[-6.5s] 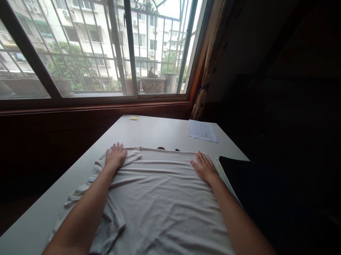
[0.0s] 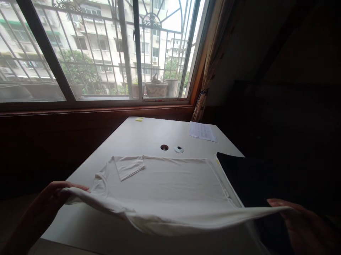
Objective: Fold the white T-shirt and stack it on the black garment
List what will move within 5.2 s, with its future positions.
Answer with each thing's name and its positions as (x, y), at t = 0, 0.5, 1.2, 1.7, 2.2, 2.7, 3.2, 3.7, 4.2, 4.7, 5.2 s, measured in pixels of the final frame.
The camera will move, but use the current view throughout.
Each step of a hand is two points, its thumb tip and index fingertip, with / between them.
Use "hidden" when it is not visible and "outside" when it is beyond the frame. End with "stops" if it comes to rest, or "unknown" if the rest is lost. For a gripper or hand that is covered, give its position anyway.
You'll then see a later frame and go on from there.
white T-shirt: (165, 198) (166, 185) (165, 180) (163, 180) (157, 180) (155, 183) (155, 182) (161, 182) (162, 180) (163, 178) (162, 176)
left hand: (69, 189)/(75, 189) (94, 163)/(95, 162) (112, 155)/(112, 155) (117, 156)/(116, 156) (114, 155)/(116, 153) (116, 157)/(117, 157) (118, 159)/(119, 159) (121, 160)/(123, 159) (118, 157)/(118, 159) (116, 154)/(116, 156) (116, 153)/(116, 154)

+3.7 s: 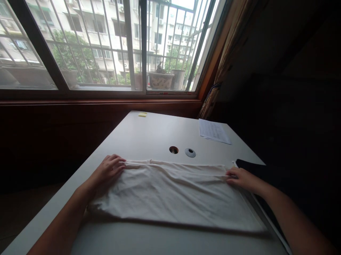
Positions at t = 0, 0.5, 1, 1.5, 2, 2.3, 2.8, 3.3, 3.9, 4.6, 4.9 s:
white T-shirt: (173, 195) (176, 194) (178, 193) (177, 190) (175, 189) (176, 190) (175, 186) (174, 187) (174, 187) (172, 185) (170, 184)
left hand: (124, 167)/(126, 164) (121, 164)/(120, 165) (119, 161)/(119, 162) (119, 158)/(119, 159) (135, 160)/(133, 160) (146, 163)/(142, 165) (143, 160)/(144, 156) (130, 193)/(135, 176) (144, 183)/(149, 169) (141, 161)/(142, 152) (126, 156)/(128, 149)
right hand: (226, 180)/(226, 180) (238, 173)/(235, 174) (244, 169)/(241, 169) (238, 164)/(237, 165) (225, 168)/(226, 165) (227, 165)/(227, 167) (224, 165)/(225, 163) (223, 211)/(216, 192) (211, 192)/(206, 176) (208, 168)/(209, 159) (210, 167)/(211, 159)

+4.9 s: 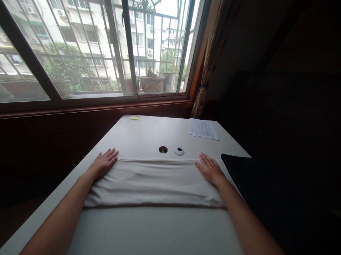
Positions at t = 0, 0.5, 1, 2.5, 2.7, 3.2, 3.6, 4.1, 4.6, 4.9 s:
white T-shirt: (160, 183) (159, 184) (158, 194) (161, 196) (162, 196) (161, 195) (161, 194) (157, 194) stops
left hand: (116, 159)/(119, 152) (112, 163)/(115, 155) (109, 170)/(112, 161) (127, 179)/(129, 170) (127, 178)/(127, 167) (123, 174)/(119, 164) (118, 171)/(115, 162) (104, 166)/(105, 158) (105, 166)/(108, 161) (109, 168)/(111, 168)
right hand: (197, 164)/(199, 156) (198, 166)/(200, 158) (201, 173)/(202, 163) (201, 174)/(203, 164) (201, 174)/(203, 164) (204, 171)/(205, 163) (207, 171)/(206, 163) (208, 170)/(207, 164) (215, 171)/(212, 165) (217, 174)/(216, 164)

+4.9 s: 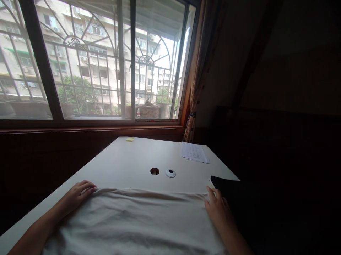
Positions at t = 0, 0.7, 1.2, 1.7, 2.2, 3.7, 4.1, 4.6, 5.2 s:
white T-shirt: (144, 224) (144, 223) (143, 223) (143, 223) (142, 224) (141, 225) (142, 224) (140, 226) (135, 230)
left hand: (95, 189)/(97, 189) (91, 189)/(92, 192) (89, 188)/(92, 183) (86, 188)/(91, 185) (114, 193)/(119, 181) (129, 210)/(135, 194) (96, 194)/(99, 184) (88, 197)/(90, 188) (94, 187)/(98, 183)
right hand: (209, 199)/(207, 188) (208, 201)/(210, 192) (211, 200)/(207, 187) (210, 203)/(209, 193) (211, 203)/(207, 192) (211, 204)/(207, 194) (208, 203)/(209, 188) (220, 203)/(216, 187) (170, 171)/(168, 154)

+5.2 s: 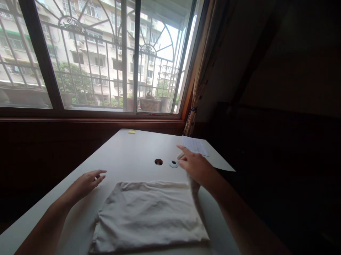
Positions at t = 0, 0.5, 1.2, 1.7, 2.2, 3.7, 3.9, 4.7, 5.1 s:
white T-shirt: (151, 214) (150, 218) (166, 222) (169, 222) (171, 222) (174, 228) (171, 227) (167, 233) (165, 229)
left hand: (105, 176)/(107, 173) (113, 179)/(117, 176) (131, 197)/(138, 190) (136, 192)/(141, 188) (150, 194)/(148, 194) (156, 182)/(155, 171) (148, 183)/(148, 170) (150, 199)/(160, 192) (158, 209)/(160, 191)
right hand: (181, 163)/(177, 147) (175, 205)/(170, 191) (199, 204)/(192, 193) outside/(156, 229) outside (192, 238)/(188, 235) (184, 247)/(181, 246) (174, 206)/(167, 199) (172, 193)/(170, 180)

